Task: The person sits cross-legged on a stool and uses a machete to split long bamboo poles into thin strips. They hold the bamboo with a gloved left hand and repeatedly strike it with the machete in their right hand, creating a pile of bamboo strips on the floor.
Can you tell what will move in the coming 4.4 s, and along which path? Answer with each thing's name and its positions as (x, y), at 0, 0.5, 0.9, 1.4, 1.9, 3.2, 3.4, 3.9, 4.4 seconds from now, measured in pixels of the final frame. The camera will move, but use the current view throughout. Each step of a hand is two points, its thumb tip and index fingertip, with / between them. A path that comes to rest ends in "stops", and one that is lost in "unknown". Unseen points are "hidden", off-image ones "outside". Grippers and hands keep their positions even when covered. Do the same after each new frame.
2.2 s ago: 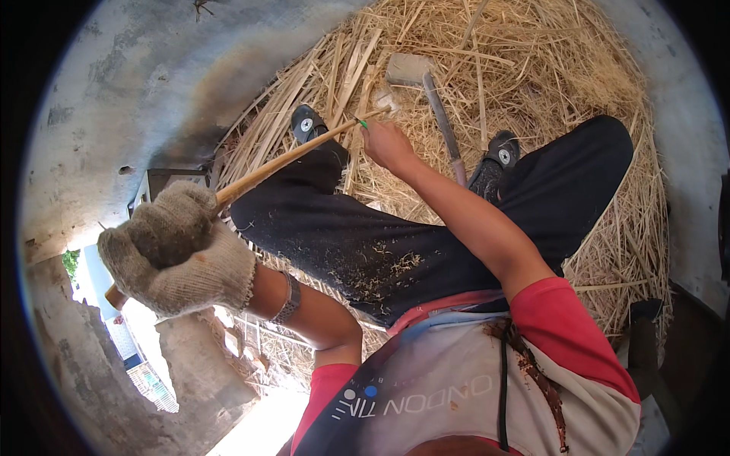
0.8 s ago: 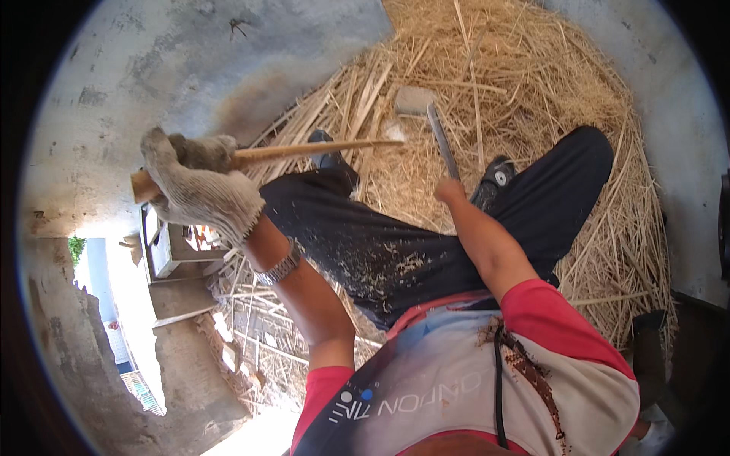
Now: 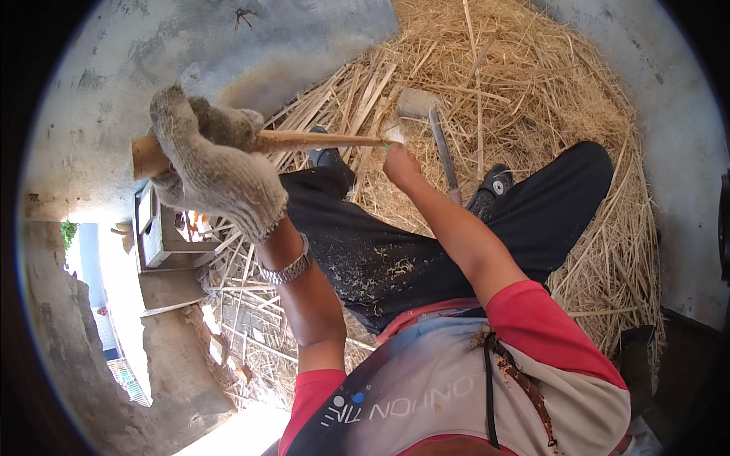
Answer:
long bamboo strip: (285, 140) (299, 128) (287, 130) (270, 127) (278, 156) (274, 158) (273, 129) (264, 81) (231, 61)
green utility knife: (388, 147) (390, 144) (389, 144) (381, 150) (323, 143) (394, 196) (418, 222) stops
machete: (444, 157) (444, 157) (444, 157) (444, 157) (444, 157) (444, 157) (444, 157) (445, 160) (435, 135)
left hand: (181, 90)/(194, 125) (183, 87)/(206, 124) (182, 73)/(194, 110) (162, 79)/(178, 104) (153, 146)/(192, 182) (149, 146)/(178, 180) (156, 92)/(175, 111) (171, 34)/(185, 62) unknown
right hand: (393, 154)/(397, 152) (390, 155)/(393, 154) (392, 155)/(394, 152) (385, 155)/(390, 158) (347, 177)/(356, 183) (396, 199)/(412, 203) (443, 181)/(449, 182) (452, 200)/(462, 198) (452, 165)/(455, 171)

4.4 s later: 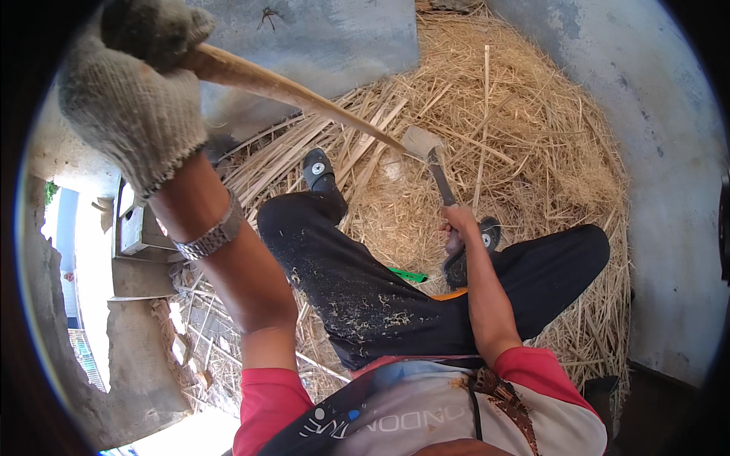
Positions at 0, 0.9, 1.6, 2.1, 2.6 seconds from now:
long bamboo strip: (279, 88) (375, 61) (376, 69) (384, 75) (394, 79)
machete: (444, 189) (445, 155) (443, 185) (443, 189) (445, 191)

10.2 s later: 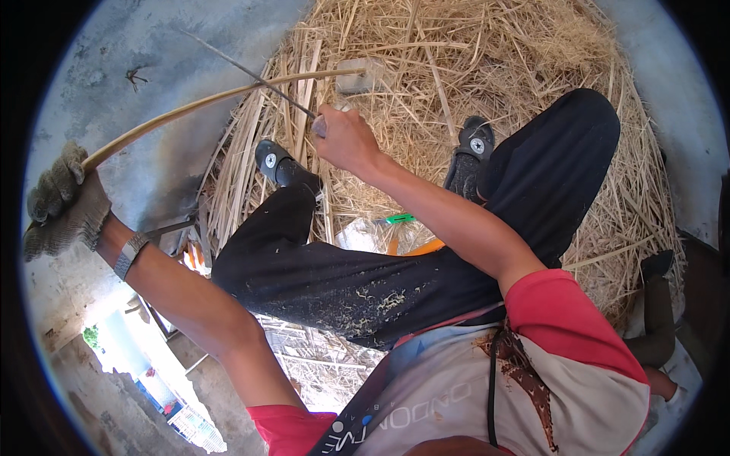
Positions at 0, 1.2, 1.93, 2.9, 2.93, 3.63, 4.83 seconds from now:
long bamboo strip: (194, 105) (179, 81) (192, 60) (205, 72) (206, 67) (193, 78) (197, 50)
machete: (279, 92) (332, 80) (341, 77) (322, 81) (326, 74) (335, 77) (338, 88)
right hand: (327, 132)/(329, 124) (362, 130)/(363, 125) (361, 118)/(361, 119) (366, 134)/(367, 131) (364, 133)/(366, 129) (363, 138)/(366, 128) (362, 125)/(361, 115)

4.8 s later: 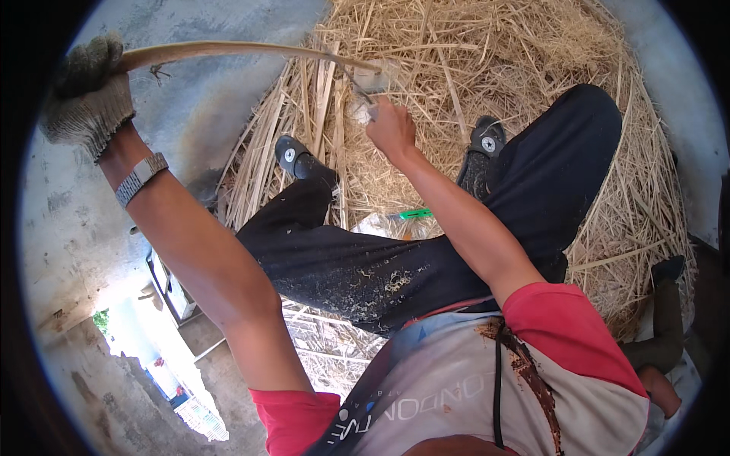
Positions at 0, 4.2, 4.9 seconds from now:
long bamboo strip: (228, 47) hidden (229, 81)
machete: (356, 87) (400, 98) (397, 93)
right hand: (378, 121)/(378, 112) (407, 133)/(411, 125) (406, 125)/(408, 120)

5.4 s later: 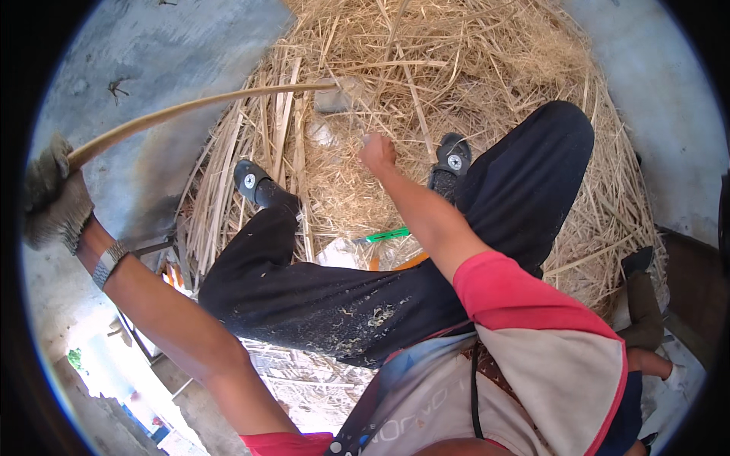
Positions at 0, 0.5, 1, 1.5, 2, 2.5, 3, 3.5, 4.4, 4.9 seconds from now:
long bamboo strip: (180, 110) (180, 107) (173, 109) (178, 111) (167, 134) (173, 132) (179, 157) stops
machete: (352, 116) (354, 120) (358, 108) (347, 118) (355, 114) (349, 122) (323, 124) (311, 109) (314, 110) (351, 112)
right hand: (359, 149)/(360, 143) (369, 155)/(371, 149) (374, 143)/(376, 139) (363, 149)/(363, 146) (375, 149)/(376, 145) (361, 159)/(366, 153) (339, 164)/(345, 156) (342, 155)/(342, 152) (344, 148)/(343, 141) (366, 144)/(366, 138)

